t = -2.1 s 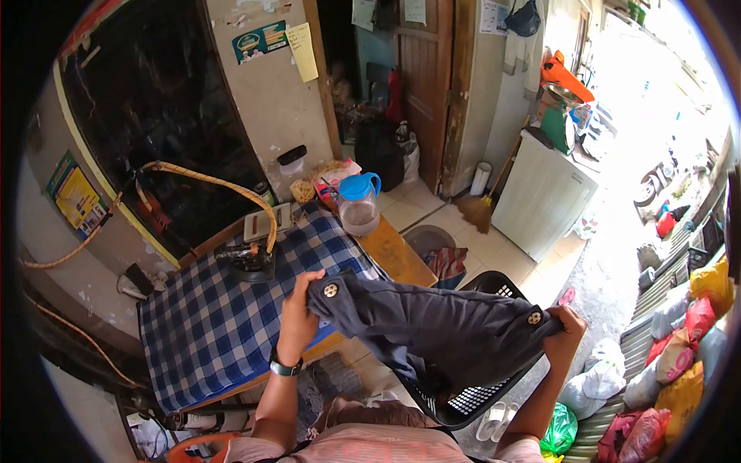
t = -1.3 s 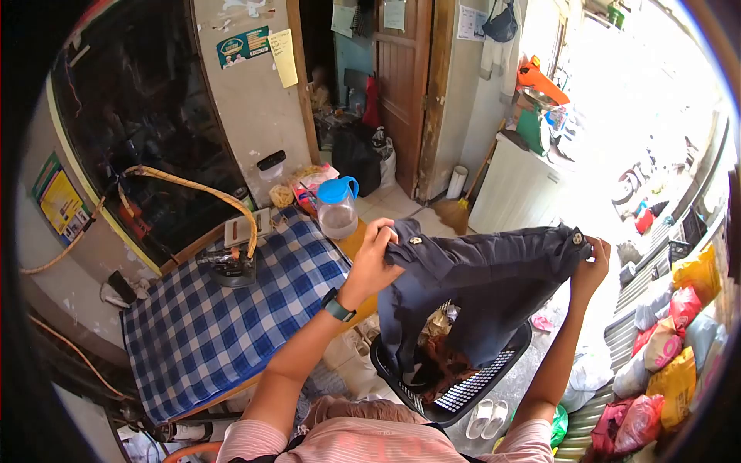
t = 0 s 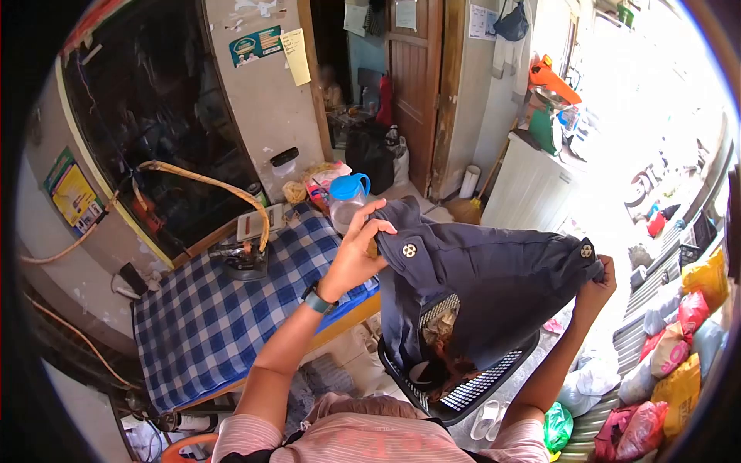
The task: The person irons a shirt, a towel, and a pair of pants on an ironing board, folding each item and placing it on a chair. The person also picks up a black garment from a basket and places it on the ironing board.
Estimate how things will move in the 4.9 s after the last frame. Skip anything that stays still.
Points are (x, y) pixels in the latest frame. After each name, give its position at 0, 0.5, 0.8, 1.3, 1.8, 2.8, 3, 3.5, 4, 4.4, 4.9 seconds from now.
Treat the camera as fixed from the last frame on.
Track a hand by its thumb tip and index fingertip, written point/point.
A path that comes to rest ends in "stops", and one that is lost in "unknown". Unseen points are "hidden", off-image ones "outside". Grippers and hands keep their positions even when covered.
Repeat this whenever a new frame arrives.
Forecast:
dark grey pants: (480, 284) (374, 293) (370, 309) (370, 278) (222, 291) (224, 341) (228, 349) (227, 352) (208, 334) (173, 307) (196, 323)
left hand: (391, 252)/(391, 228) (367, 275)/(370, 264) (356, 323)/(365, 317) (299, 322)/(310, 313) (123, 350)/(128, 337) (136, 384)/(140, 383) (149, 390)/(142, 389) (149, 344)/(143, 337) (145, 362)/(133, 368) (117, 333)/(121, 331) (143, 375)/(140, 379)
right hand: (583, 256)/(588, 258) (397, 361)/(395, 336) (347, 387)/(345, 380) (399, 321)/(407, 312) (353, 260)/(352, 236) (297, 263)/(310, 261) (284, 264)/(284, 253) (204, 276)/(208, 277) (292, 287)/(304, 280) (240, 221)/(248, 220) (283, 247)/(295, 253)

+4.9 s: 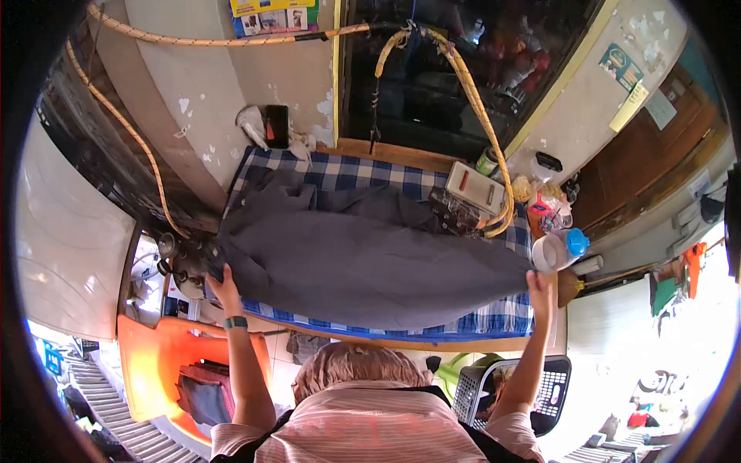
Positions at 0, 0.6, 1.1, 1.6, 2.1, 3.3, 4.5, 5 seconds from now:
dark grey pants: (359, 255) (364, 276) (374, 275) (365, 289) (347, 270) stops
black steam iron with hose: (457, 213) (457, 213) (457, 213) (457, 213) (444, 217) (293, 279) (441, 247) (347, 332)
left hand: (225, 261)/(212, 258) (288, 243)/(282, 228) (360, 195)/(354, 185) (350, 237)/(344, 228) (390, 293)/(388, 274) (225, 246)/(215, 248) (249, 284)/(231, 291) (270, 303)/(268, 305)
right hand: (528, 269)/(528, 279) (500, 278)/(506, 286) (515, 247)/(521, 244) (501, 258)/(505, 247) (450, 209)/(455, 189) (280, 278)/(280, 250) (436, 241)/(444, 235) (361, 337)/(358, 322)

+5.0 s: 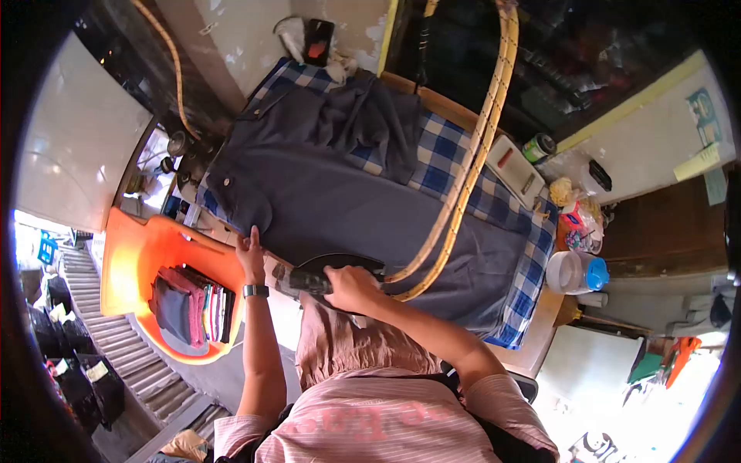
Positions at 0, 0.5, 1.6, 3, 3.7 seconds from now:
dark grey pants: (353, 208) (353, 208) (353, 208) (362, 186) (371, 235)
black steam iron with hose: (324, 278) (487, 244) (490, 301) hidden (457, 169)
left hand: (254, 224)/(252, 225) (308, 253)/(311, 255) (273, 247)/(268, 249) (245, 104)/(231, 85) (235, 187)/(231, 190)
right hand: (334, 290)/(336, 272) (497, 243)/(500, 242) (505, 306)/(506, 280) (585, 166)/(591, 156) (508, 243)/(513, 238)

